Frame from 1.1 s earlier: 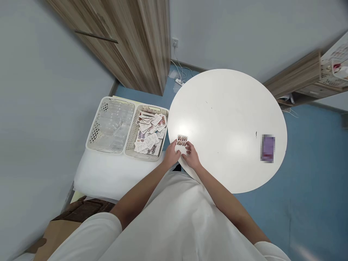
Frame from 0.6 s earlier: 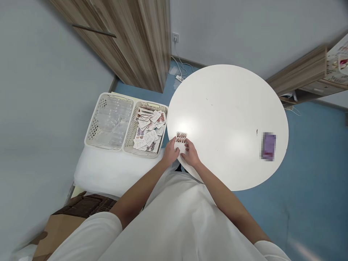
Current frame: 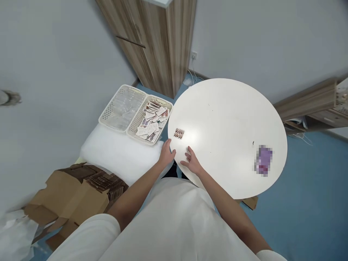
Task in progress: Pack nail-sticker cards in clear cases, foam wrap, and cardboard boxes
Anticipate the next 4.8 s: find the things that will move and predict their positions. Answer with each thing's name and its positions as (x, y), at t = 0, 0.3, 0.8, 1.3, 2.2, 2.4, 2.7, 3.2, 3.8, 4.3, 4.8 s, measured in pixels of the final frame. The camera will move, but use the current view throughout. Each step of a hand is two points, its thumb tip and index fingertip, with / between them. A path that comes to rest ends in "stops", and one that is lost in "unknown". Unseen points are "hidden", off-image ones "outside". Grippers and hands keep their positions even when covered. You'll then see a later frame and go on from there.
clear hinged plastic case: hidden hidden hidden hidden (126, 119) (128, 117) (129, 117) (115, 123) (150, 169) (202, 175) (230, 173)
left hand: (174, 150)/(172, 139) (176, 166)/(175, 158) (161, 178)/(161, 170) (130, 174)/(130, 166) (126, 125)/(123, 118) (127, 124)/(123, 115) (128, 125)/(124, 115) (116, 128)/(107, 118) (140, 172)/(139, 167) (195, 172)/(190, 167) (226, 175)/(220, 165)
right hand: (181, 162)/(188, 146) (188, 168)/(191, 155) (172, 172)/(172, 162) (144, 166)/(144, 159) (129, 122)/(130, 115) (128, 121)/(134, 116) (129, 123)/(135, 116) (124, 125)/(122, 122) (163, 173)/(157, 169) (206, 189)/(210, 183) (241, 177)/(237, 170)

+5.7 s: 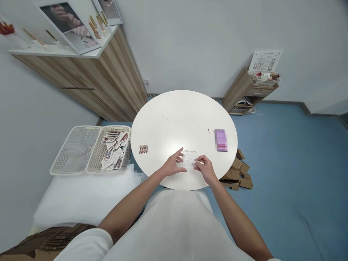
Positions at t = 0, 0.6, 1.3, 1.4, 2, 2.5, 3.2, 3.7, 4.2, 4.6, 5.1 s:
clear hinged plastic case: (189, 159) (188, 160) (190, 161) (191, 160) (193, 162) (189, 159) (187, 159) (187, 148) stops
left hand: (186, 172)/(184, 150) (184, 171)/(184, 153) (188, 172)/(186, 154) (188, 170)/(186, 153) (188, 170)/(186, 161) (186, 171)/(184, 164) (183, 171)/(180, 164) (184, 163)/(181, 155) (184, 162)/(180, 154) (183, 165)/(178, 157) (170, 172)/(168, 165)
right hand: (197, 162)/(199, 161) (193, 171)/(192, 158) (196, 170)/(197, 158) (196, 169)/(197, 158) (200, 159)/(198, 156) (198, 162)/(197, 157) (194, 169)/(195, 163) (193, 160)/(194, 155) (193, 161)/(194, 155) (193, 163)/(194, 156) (191, 164)/(197, 157)

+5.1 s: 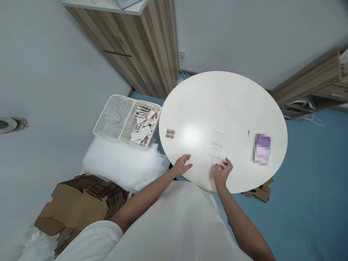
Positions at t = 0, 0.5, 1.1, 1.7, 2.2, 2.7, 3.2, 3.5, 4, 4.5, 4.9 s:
nail-sticker card: (170, 133) (170, 133) (172, 135) (182, 146) (213, 158) (215, 151) (214, 152) (213, 153) (213, 159) (221, 170) (221, 167)
clear hinged plastic case: (217, 144) (217, 144) (217, 144) (217, 144) (217, 144) (217, 144) (216, 146) (215, 147) (216, 154) (224, 163) (221, 165)
left hand: (192, 165)/(191, 157) (163, 148)/(164, 141) (168, 139)/(169, 129) (177, 150)/(179, 139) (206, 162)/(210, 151) (208, 156)/(212, 147) (207, 155)/(212, 144) (207, 155)/(208, 149) (208, 159)/(207, 154) (216, 169)/(214, 161) (214, 167)/(212, 159)
right hand: (218, 165)/(226, 159) (179, 148)/(183, 140) (175, 141)/(178, 132) (186, 152)/(189, 140) (216, 165)/(219, 153) (218, 159)/(220, 147) (217, 159)/(220, 147) (216, 161)/(219, 150) (218, 168)/(221, 156) (236, 160)/(231, 154) (249, 162)/(231, 156)

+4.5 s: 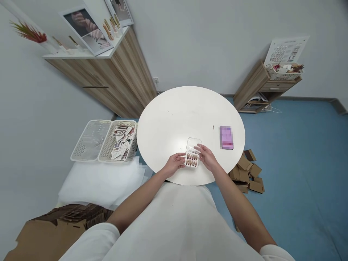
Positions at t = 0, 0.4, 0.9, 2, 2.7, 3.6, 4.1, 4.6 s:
nail-sticker card: (191, 160) (189, 157) (190, 156) (188, 158) (162, 154) (145, 141) stops
clear hinged plastic case: (192, 154) (189, 155) (190, 155) (188, 157) (162, 153) (146, 141) stops
left hand: (186, 160)/(185, 155) (184, 159)/(184, 154) (184, 157)/(184, 152) (185, 162)/(184, 167) (160, 160)/(157, 153) (146, 146)/(142, 140) (145, 153)/(140, 145) (133, 181)/(130, 177)
right hand: (201, 148)/(198, 145) (208, 146)/(196, 146) (200, 157)/(198, 151) (193, 160)/(196, 154) (164, 157)/(169, 149) (147, 146)/(151, 139) (149, 149)/(155, 139) (149, 166)/(149, 157)

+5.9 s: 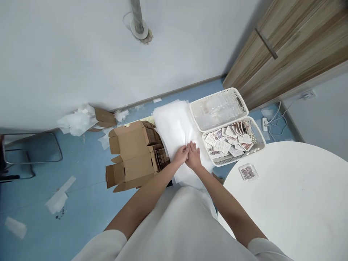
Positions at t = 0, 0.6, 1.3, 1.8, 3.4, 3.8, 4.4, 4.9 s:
white foam wrap sheet: (182, 142) (182, 144) (183, 152) (189, 151) (193, 151) (202, 159) (252, 217) (260, 228)
left hand: (188, 149)/(189, 147) (183, 147)/(186, 150) (186, 161)/(183, 153) (189, 165)/(185, 156) (187, 162)/(185, 152) (189, 160)/(189, 156) (243, 210)/(238, 187) (254, 222)/(259, 207)
right hand: (187, 157)/(187, 145) (189, 150)/(188, 144) (200, 159)/(197, 149) (208, 157)/(207, 153) (222, 155)/(220, 154) (235, 175)/(229, 165) outside outside

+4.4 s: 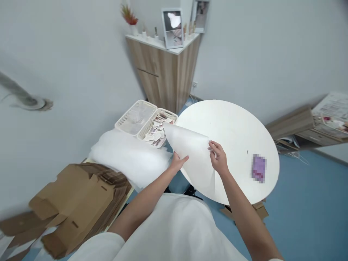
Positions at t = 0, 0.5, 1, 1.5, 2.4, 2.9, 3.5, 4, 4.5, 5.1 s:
nail-sticker card: (182, 136) (182, 136) (182, 136) (182, 136) (182, 138) (192, 143) (217, 168) stops
clear hinged plastic case: (182, 136) (182, 136) (182, 136) (182, 136) (182, 138) (192, 143) (217, 167) stops
white foam wrap sheet: (195, 155) (215, 162) (216, 161) (214, 153) (214, 156) (214, 156) (214, 156) (214, 156) (215, 154) (218, 154)
left hand: (188, 156)/(180, 148) (207, 160)/(203, 150) (215, 179)/(217, 169) (210, 171)/(211, 160) (179, 138)/(176, 134) (188, 144)/(188, 142) (215, 169)/(214, 167) (214, 175)/(213, 168) (205, 181)/(207, 178) (203, 173)/(204, 174)
right hand: (213, 153)/(209, 143) (235, 170)/(233, 164) (221, 176)/(223, 165) (219, 168)/(221, 158) (185, 147)/(189, 139) (194, 153)/(197, 145) (223, 180)/(221, 171) (220, 185)/(220, 175) (219, 181)/(216, 183) (229, 186)/(226, 185)

